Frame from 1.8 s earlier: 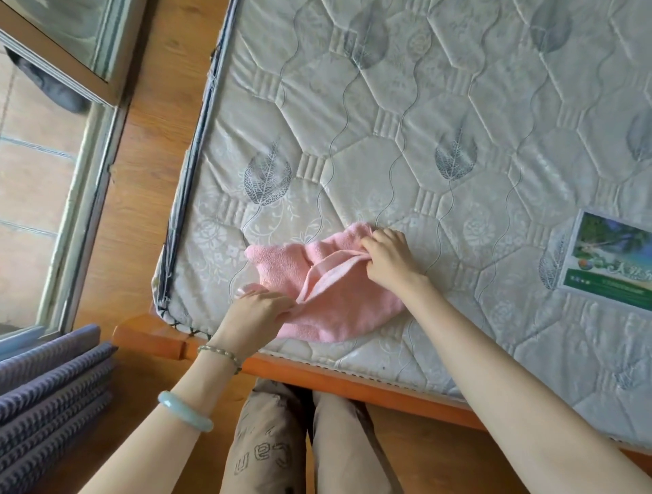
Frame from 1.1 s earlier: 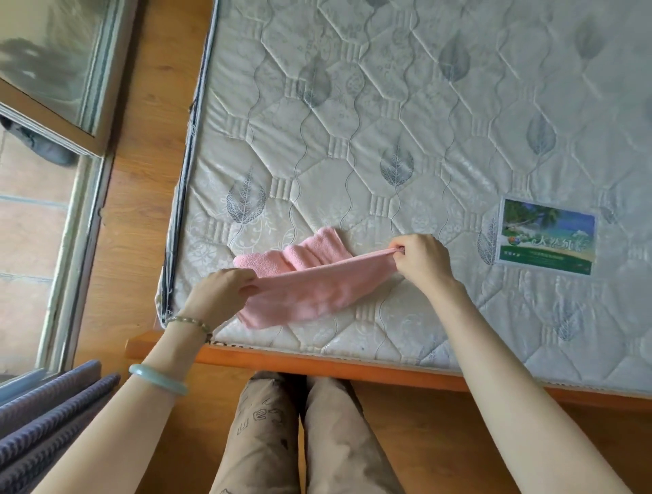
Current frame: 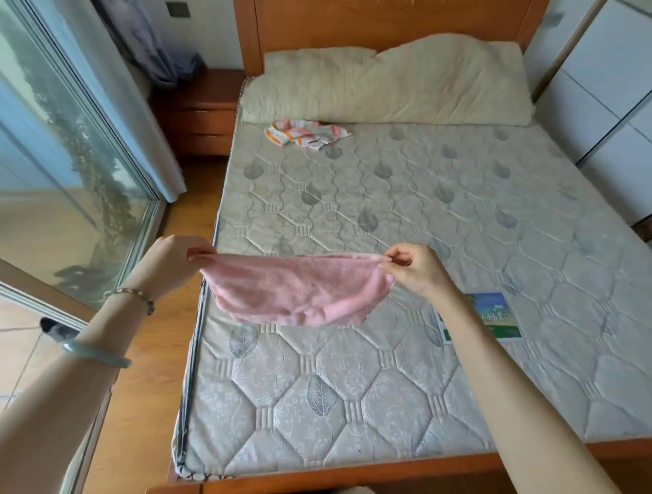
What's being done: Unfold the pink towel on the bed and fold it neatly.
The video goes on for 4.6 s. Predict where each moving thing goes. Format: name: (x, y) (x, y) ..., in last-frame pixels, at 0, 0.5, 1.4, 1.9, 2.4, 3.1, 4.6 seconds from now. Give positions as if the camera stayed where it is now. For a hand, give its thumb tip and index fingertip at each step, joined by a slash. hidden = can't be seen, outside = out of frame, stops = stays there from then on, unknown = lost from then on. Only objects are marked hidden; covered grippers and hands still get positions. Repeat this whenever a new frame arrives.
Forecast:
pink towel: (297, 289) (305, 295) (300, 290) (303, 263) (306, 311) (310, 392) (310, 367)
left hand: (208, 256)/(216, 254) (214, 269)/(220, 265) (226, 252)/(225, 250) (222, 226)/(221, 226) (233, 344)/(235, 339) (249, 454)/(253, 453) (313, 378)/(303, 355)
right hand: (379, 268)/(383, 267) (380, 253)/(392, 255) (394, 252)/(385, 250) (396, 231)/(391, 225) (395, 329)/(387, 321) (386, 435)/(383, 439) (309, 366)/(307, 348)

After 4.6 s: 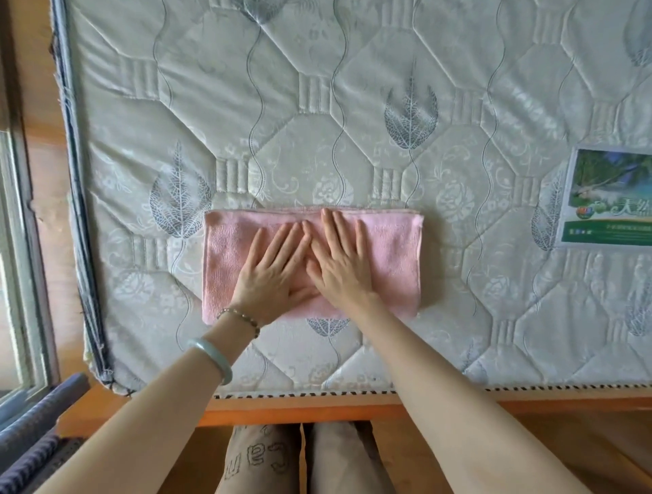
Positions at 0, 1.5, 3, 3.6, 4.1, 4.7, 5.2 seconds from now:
pink towel: (313, 263) (312, 271) (368, 265) (366, 264) (368, 266) (403, 284) outside
left hand: (317, 286)/(302, 239) (219, 261)/(205, 273) (364, 300)/(346, 220) (366, 311)/(356, 227) (343, 277)/(313, 269) (394, 322)/(357, 274) unknown
right hand: (311, 260)/(309, 225) (294, 321)/(306, 281) (413, 272)/(415, 245) (380, 256)/(385, 226) (396, 273)/(412, 268) (420, 323)/(435, 283) outside

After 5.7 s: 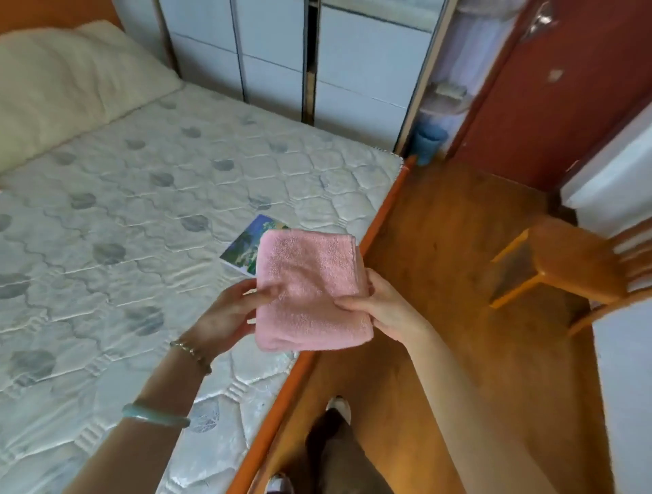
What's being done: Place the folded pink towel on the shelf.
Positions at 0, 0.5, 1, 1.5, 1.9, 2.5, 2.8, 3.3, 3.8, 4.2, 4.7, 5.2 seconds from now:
pink towel: (311, 290) (577, 211) (645, 147) (606, 75) (594, 53) (598, 21) (575, 19) (544, 12) (519, 21) (493, 45) (475, 65) (476, 62)
left hand: (280, 291)/(280, 283) (471, 230)/(451, 228) (545, 180)/(522, 177) (549, 111)/(539, 113) (547, 87)/(533, 96) (547, 63)/(535, 70) (537, 55)/(522, 64) (508, 59)/(499, 60) (486, 68)/(474, 76) (462, 84)/(451, 90) (442, 98)/(431, 101) (447, 98)/(435, 99)
right hand: (332, 305)/(341, 275) (519, 247)/(512, 234) (584, 193)/(572, 191) (578, 122)/(572, 129) (567, 99)/(565, 104) (566, 70)/(566, 67) (549, 64)/(546, 63) (524, 58)/(518, 58) (496, 61)/(486, 66) (465, 85)/(457, 84) (445, 95)/(440, 90) (448, 93)/(439, 93)

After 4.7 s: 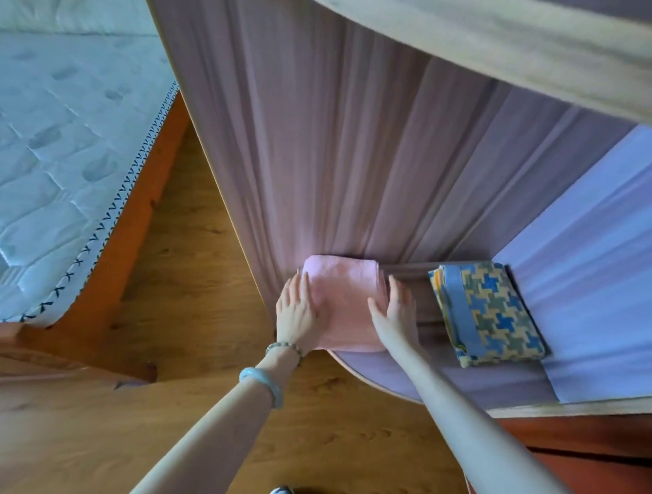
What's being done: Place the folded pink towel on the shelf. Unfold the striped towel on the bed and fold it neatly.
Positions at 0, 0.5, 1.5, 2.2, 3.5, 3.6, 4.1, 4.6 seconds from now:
pink towel: (344, 303) (329, 292) (329, 292) hidden hidden hidden hidden hidden
left hand: (324, 297)/(304, 274) (340, 310)/(326, 282) unknown
right hand: (370, 300)/(389, 277) (345, 301)/(355, 276) unknown

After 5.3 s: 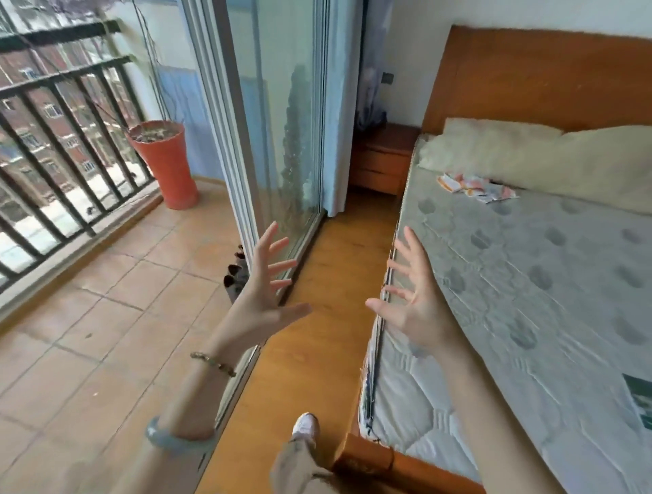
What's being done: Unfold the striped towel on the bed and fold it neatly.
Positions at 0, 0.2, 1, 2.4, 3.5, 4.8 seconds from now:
white towel with orange stripes: (475, 187) (475, 187) (475, 187) (475, 187) (478, 190) (502, 158)
left hand: (318, 307)/(280, 220) (329, 245)/(307, 177) (376, 131)/(373, 97) (452, 120)/(466, 106) (460, 162)/(461, 170) (505, 121)/(507, 116)
right hand: (367, 300)/(404, 226) (367, 243)/(406, 187) (403, 144)/(435, 114) (475, 116)/(496, 108) (447, 179)/(449, 179) (531, 136)/(531, 137)

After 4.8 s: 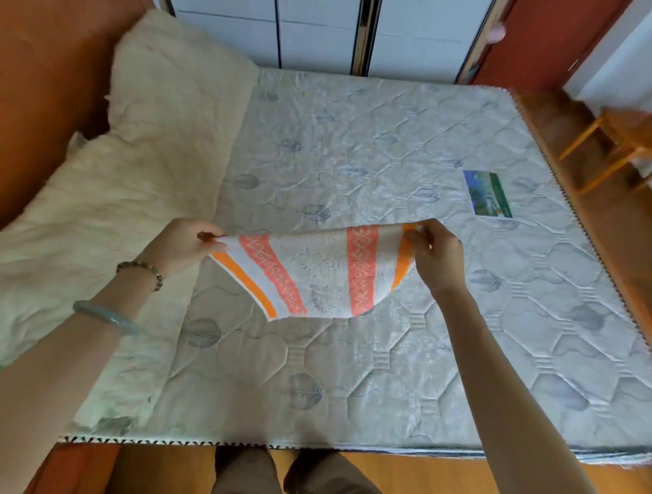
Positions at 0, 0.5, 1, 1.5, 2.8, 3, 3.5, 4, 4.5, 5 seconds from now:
white towel with orange stripes: (318, 271) (327, 257) (326, 288) (319, 361) (323, 344) (323, 345) (321, 340) (323, 336) (316, 346) (319, 345)
left hand: (221, 250)/(228, 245) (254, 220)/(252, 214) (259, 316)/(263, 313) (255, 405)/(256, 403) (357, 332)/(358, 333) (360, 327)/(366, 325) (357, 335)/(361, 338) (359, 336)/(358, 338) (286, 319)/(284, 319) (288, 308)/(283, 301)
right hand: (415, 234)/(410, 234) (430, 225)/(420, 219) (411, 317)/(403, 307) (387, 415)/(384, 414) (361, 365)/(358, 361) (361, 371)/(356, 365) (365, 367)/(359, 359) (369, 358)/(365, 350) (373, 328)/(373, 327) (374, 320)/(379, 318)

